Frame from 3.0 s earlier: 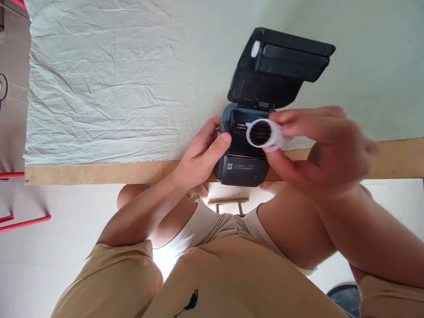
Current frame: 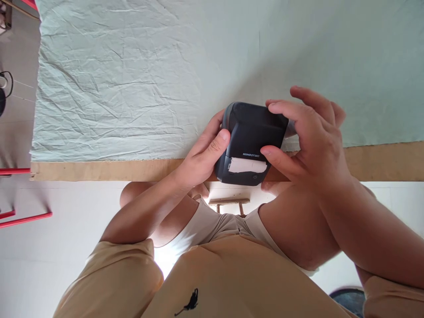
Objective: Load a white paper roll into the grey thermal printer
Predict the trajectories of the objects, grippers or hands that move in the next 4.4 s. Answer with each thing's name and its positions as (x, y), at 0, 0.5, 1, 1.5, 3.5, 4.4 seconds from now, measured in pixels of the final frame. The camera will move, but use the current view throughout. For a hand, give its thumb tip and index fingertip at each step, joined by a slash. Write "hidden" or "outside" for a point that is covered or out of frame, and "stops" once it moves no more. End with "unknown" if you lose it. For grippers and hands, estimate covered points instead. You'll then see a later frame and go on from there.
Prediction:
white paper roll with wide black core: hidden hidden hidden (254, 142) (365, 95) (346, 99)
left hand: (215, 143)/(243, 117) (214, 111)/(242, 121) (220, 111)/(237, 123) (236, 135)/(245, 126) (230, 134)/(246, 126) (229, 135)/(247, 126)
right hand: (258, 140)/(257, 112) (266, 141)/(260, 113) (247, 155)/(259, 110) (306, 129)/(302, 112) (317, 100)/(329, 102) (280, 135)/(286, 110)

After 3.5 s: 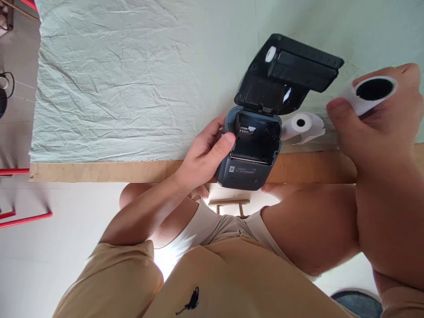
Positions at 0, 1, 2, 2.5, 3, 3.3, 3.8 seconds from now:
white paper roll with narrow core: (298, 125) (297, 125) (311, 126) (270, 128) (253, 137) (249, 145) (251, 146)
white paper roll with wide black core: (366, 95) (347, 100) stops
left hand: (229, 135)/(245, 127) (228, 137)/(246, 127) (225, 137)/(244, 124) (225, 144)/(246, 125) (227, 145)/(248, 127) (226, 141)/(245, 131) (239, 173)/(238, 107)
right hand: (317, 101)/(330, 103) (280, 136)/(286, 111) (287, 142)/(309, 105) (262, 129)/(265, 134) (262, 135)/(253, 148) (249, 161)/(246, 164) (295, 139)/(301, 111)

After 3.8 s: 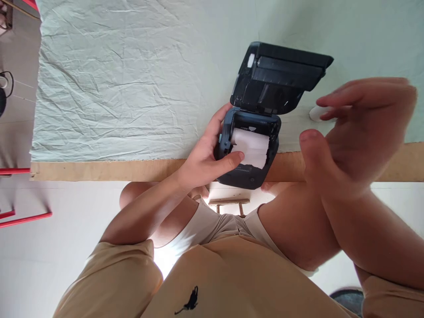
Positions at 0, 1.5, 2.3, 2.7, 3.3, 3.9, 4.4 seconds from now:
white paper roll with narrow core: (251, 146) (252, 149) hidden hidden hidden (254, 143) (260, 150)
left hand: (239, 172)/(238, 107) (240, 175)/(233, 102) (236, 150)/(238, 117) unknown
right hand: (295, 138)/(301, 111) (314, 152)/(371, 54) (250, 157)/(254, 111) (254, 159)/(268, 101) (252, 161)/(264, 100) (301, 132)/(308, 122) (266, 144)/(256, 139)

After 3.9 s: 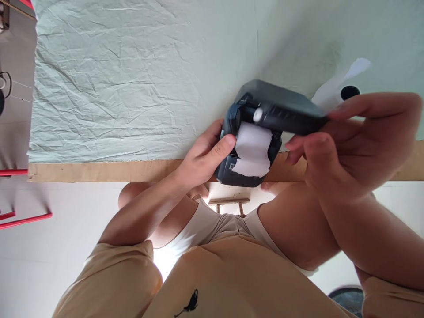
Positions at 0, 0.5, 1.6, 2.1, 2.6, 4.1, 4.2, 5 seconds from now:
white paper roll with narrow core: (253, 142) (260, 149) (299, 118) stops
white paper roll with wide black core: (339, 96) (339, 96) (339, 96) (339, 96) (328, 100) (289, 127) (272, 127) (250, 140)
left hand: (231, 137)/(239, 138) (239, 162)/(252, 138) (234, 134)/(240, 137) (231, 135)/(241, 133) (231, 133)/(240, 133) (233, 145)/(244, 132) (231, 153)/(246, 131) (231, 155)/(251, 126)
right hand: (301, 130)/(309, 121) (266, 143)/(255, 138) (278, 130)/(289, 108) (307, 110)/(350, 69) (300, 123)/(314, 89) (274, 140)/(269, 132) (269, 137)/(265, 136) (251, 164)/(252, 163)

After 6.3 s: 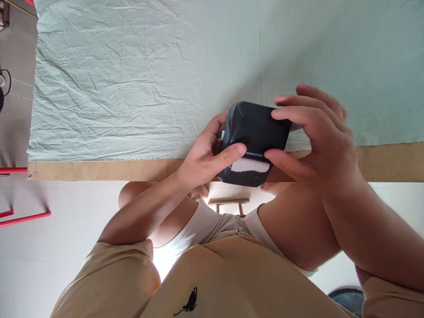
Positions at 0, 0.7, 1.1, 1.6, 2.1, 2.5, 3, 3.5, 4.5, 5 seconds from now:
white paper roll with narrow core: (298, 116) (298, 116) (298, 116) (298, 116) (298, 116) (298, 116) (298, 116) (298, 116) (303, 119) (300, 124)
white paper roll with wide black core: hidden hidden hidden hidden (257, 144) (260, 146) hidden hidden (356, 90) (356, 90)
left hand: (236, 153)/(243, 116) (217, 126)/(238, 104) (203, 114)/(238, 137) (218, 123)/(243, 132) (231, 143)/(247, 135) (236, 158)/(252, 137) (233, 145)/(252, 139) (233, 139)/(246, 140) (230, 141)/(245, 139) (231, 141)/(249, 139)
right hand: (254, 145)/(266, 119) (257, 153)/(267, 114) (245, 159)/(263, 111) (258, 159)/(278, 124) (287, 135)/(288, 144) (270, 141)/(265, 151) unknown

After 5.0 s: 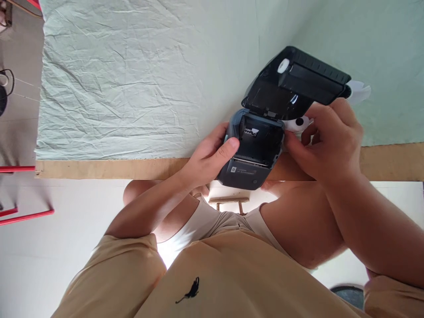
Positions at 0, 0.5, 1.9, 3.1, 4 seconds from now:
white paper roll with narrow core: (296, 125) (294, 128) (323, 127) (248, 142) hidden
left hand: (230, 141)/(247, 138) (234, 139)/(245, 140) (231, 138)/(245, 135) (232, 142)/(241, 136) (239, 165)/(232, 105)
right hand: (289, 129)/(284, 120) (281, 135)/(279, 127) (290, 141)/(320, 105) (243, 158)/(248, 169) (289, 136)/(279, 96)

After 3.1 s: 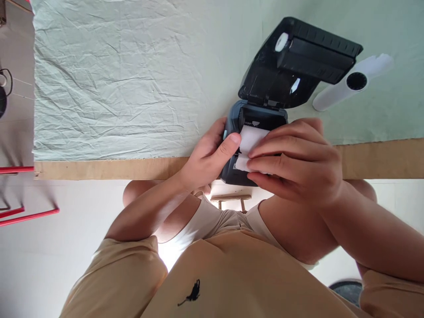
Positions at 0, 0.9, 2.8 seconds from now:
left hand: (235, 142)/(244, 134) (242, 165)/(234, 100) (218, 98)/(226, 134)
right hand: (246, 158)/(252, 170) (298, 133)/(288, 89) (252, 161)/(268, 95)

